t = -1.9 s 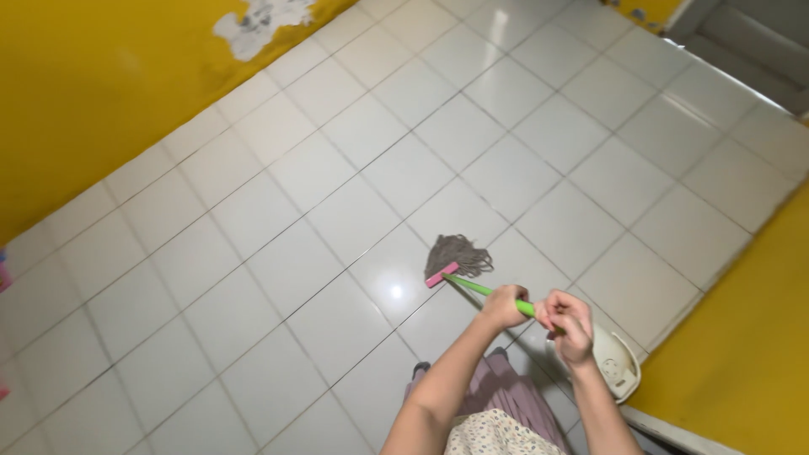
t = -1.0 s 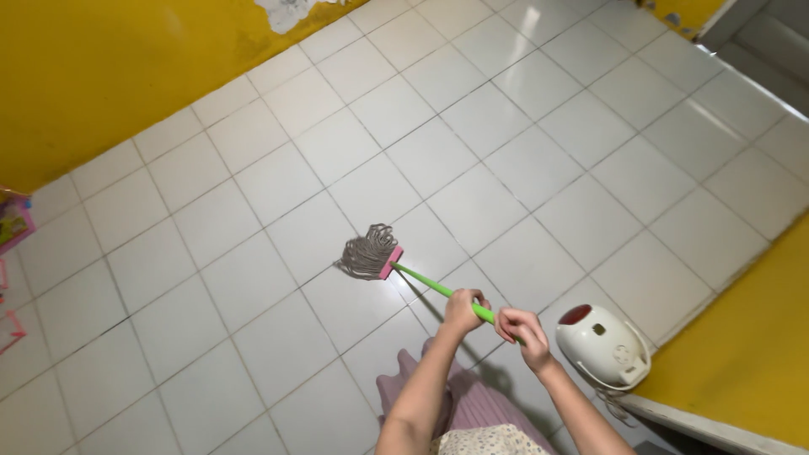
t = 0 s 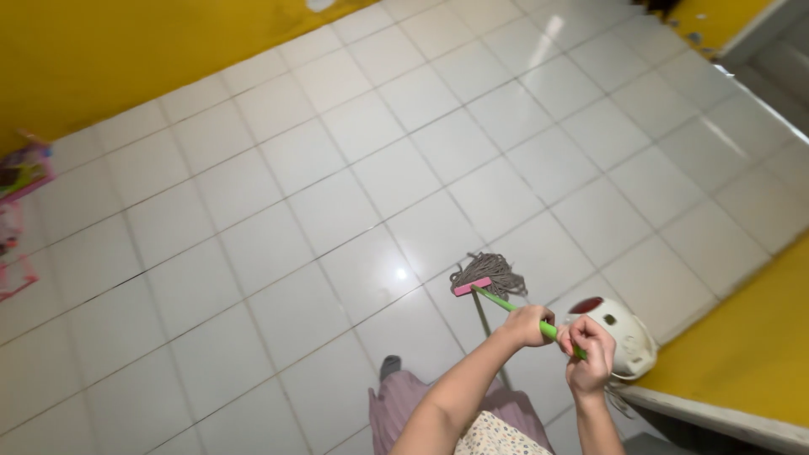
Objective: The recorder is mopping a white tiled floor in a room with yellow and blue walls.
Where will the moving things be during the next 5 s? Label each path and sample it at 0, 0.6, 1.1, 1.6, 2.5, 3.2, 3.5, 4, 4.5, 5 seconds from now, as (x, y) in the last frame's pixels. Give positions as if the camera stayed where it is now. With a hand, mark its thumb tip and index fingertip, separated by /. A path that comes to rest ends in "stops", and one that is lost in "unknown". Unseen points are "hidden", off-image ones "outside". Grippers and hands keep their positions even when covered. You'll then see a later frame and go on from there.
string mop with green handle: (492, 297) (259, 303) (331, 314) (489, 400) (274, 349) (255, 354) (381, 444) outside outside (324, 441)
left hand: (559, 333)/(549, 331) (345, 320)/(340, 316) (418, 350)/(411, 346) outside (333, 409)/(333, 396) (312, 417)/(309, 409) outside outside outside outside
right hand: (581, 336)/(577, 342) (328, 338)/(330, 340) (420, 378)/(426, 382) outside outside outside outside outside outside outside

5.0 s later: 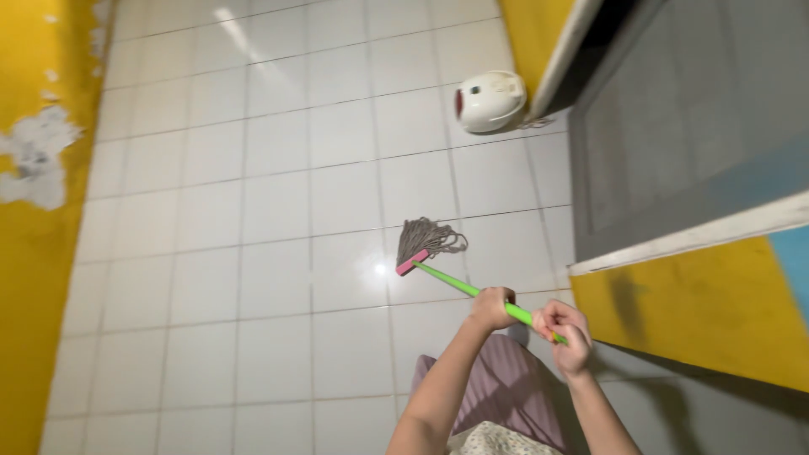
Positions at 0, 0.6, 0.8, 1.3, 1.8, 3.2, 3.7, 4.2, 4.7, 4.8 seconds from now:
string mop with green handle: (439, 274) (338, 345) (398, 361) (642, 429) (597, 441) outside outside outside outside outside
left hand: (521, 313)/(513, 307) (414, 361)/(410, 358) (476, 372)/(473, 369) outside outside outside outside outside outside outside
right hand: (561, 328)/(560, 327) (433, 415)/(438, 414) (518, 445)/(520, 443) outside outside outside outside unknown

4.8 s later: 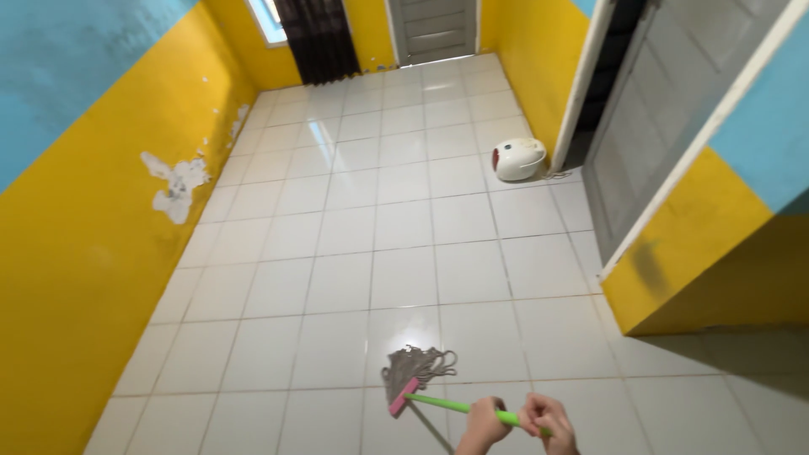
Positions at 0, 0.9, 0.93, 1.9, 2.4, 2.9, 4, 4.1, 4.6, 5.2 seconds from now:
string mop with green handle: (429, 399) (516, 445) (532, 448) outside outside outside outside outside outside outside
left hand: (511, 419)/(504, 416) outside outside outside outside outside outside outside outside outside
right hand: (540, 422)/(541, 422) outside outside outside outside outside outside outside outside outside

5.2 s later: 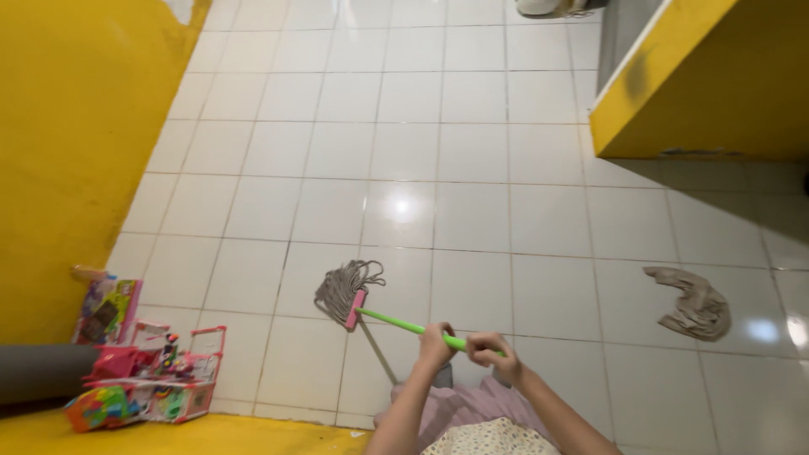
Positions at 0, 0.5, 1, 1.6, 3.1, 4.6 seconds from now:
string mop with green handle: (382, 317) (591, 343) (607, 336) (412, 315) (610, 276) (605, 181)
left hand: (460, 340)/(453, 336) (663, 389)/(656, 379) (662, 387)/(650, 376) (472, 327)/(467, 324) (682, 335)/(676, 330) (658, 219)/(656, 216)
right hand: (481, 359)/(483, 361) (715, 391)/(717, 404) (690, 381)/(686, 386) (504, 338)/(504, 339) (750, 344)/(751, 345) (713, 190)/(715, 200)

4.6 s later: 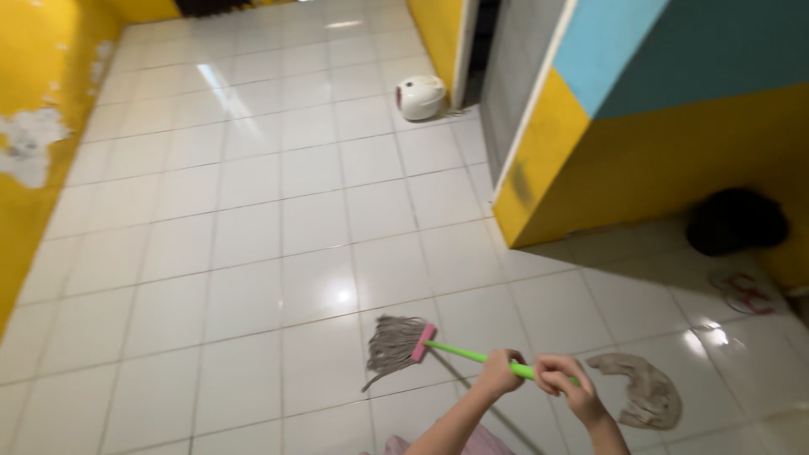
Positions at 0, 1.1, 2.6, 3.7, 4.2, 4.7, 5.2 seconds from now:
string mop with green handle: (451, 349) (346, 278) (495, 181) (278, 189) (326, 168) (477, 150) (449, 130)
left hand: (522, 371)/(520, 366) (419, 296)/(413, 297) (544, 218)/(542, 217) (333, 210)/(330, 210) (389, 184)/(387, 184) (520, 156)/(521, 158) (497, 131)/(494, 133)
right hand: (544, 379)/(549, 389) (420, 281)/(425, 285) (546, 182)/(544, 187) (337, 178)/(338, 179) (392, 151)/(393, 154) unknown

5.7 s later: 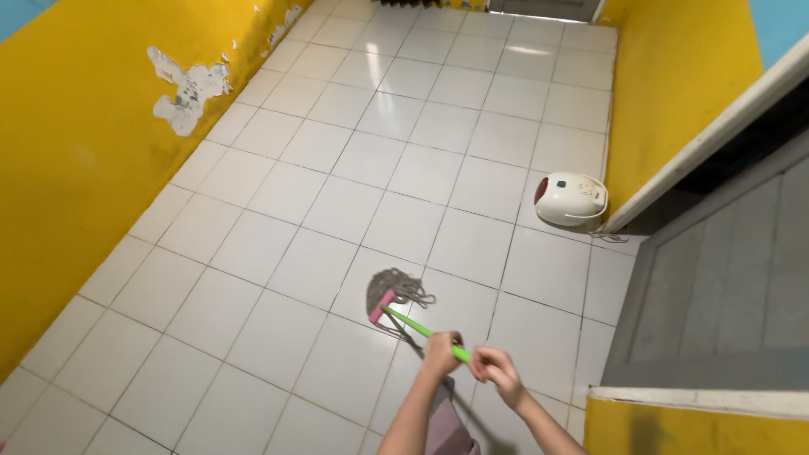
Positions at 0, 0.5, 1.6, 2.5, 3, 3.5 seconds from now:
string mop with green handle: (402, 318) (375, 266) (639, 341) (336, 320) (380, 338) (594, 437)
left hand: (463, 348)/(461, 345) (436, 303)/(438, 300) (692, 414)/(683, 404) (404, 344)/(398, 339) (450, 370)/(448, 368) outside
right hand: (488, 373)/(489, 373) (451, 309)/(448, 311) (703, 423)/(701, 421) (412, 349)/(409, 352) (462, 394)/(462, 398) outside

